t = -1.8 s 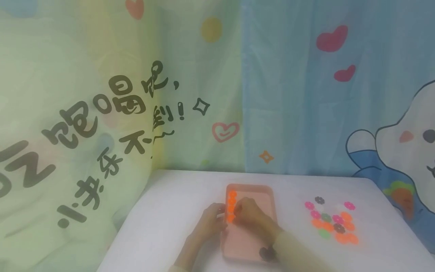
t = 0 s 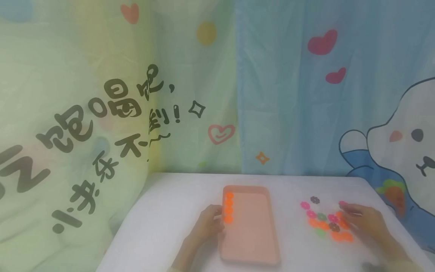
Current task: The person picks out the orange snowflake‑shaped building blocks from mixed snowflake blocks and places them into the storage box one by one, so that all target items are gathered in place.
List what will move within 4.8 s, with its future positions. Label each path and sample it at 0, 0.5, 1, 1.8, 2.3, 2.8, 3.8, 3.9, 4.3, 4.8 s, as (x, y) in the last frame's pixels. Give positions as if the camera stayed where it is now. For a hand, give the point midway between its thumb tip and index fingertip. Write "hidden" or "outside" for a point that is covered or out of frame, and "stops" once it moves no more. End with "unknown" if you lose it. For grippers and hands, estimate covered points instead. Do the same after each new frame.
orange snowflake block: (341, 215) (341, 215) (341, 215) (340, 213) (341, 214) (319, 208) (273, 195) (266, 198) (248, 203) (234, 211)

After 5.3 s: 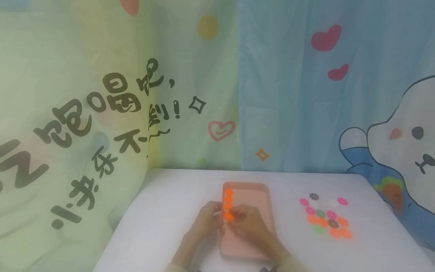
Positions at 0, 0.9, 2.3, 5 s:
right hand: (236, 212) (233, 218) (270, 191) unknown

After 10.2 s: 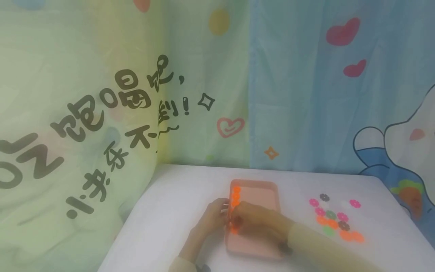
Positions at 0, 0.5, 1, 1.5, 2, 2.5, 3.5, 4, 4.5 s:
orange snowflake block: (322, 220) (322, 220) (322, 220) (322, 220) (322, 220) (322, 220) (320, 218) (319, 217) (315, 208)

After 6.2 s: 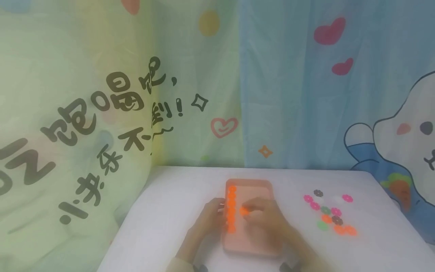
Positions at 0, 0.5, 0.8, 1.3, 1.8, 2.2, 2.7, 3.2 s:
orange snowflake block: (251, 213) (234, 225) (230, 230) (229, 238) stops

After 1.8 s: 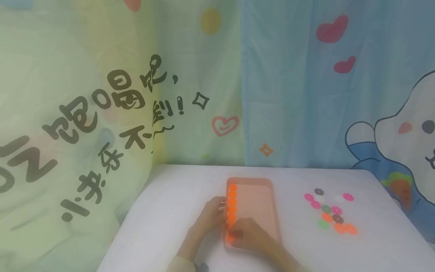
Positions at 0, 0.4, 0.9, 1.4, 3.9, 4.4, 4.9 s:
orange snowflake block: (351, 230) (351, 230) (351, 230) (351, 230) (351, 230) (351, 229) (343, 212)
right hand: (235, 232) (236, 231) (240, 223) unknown

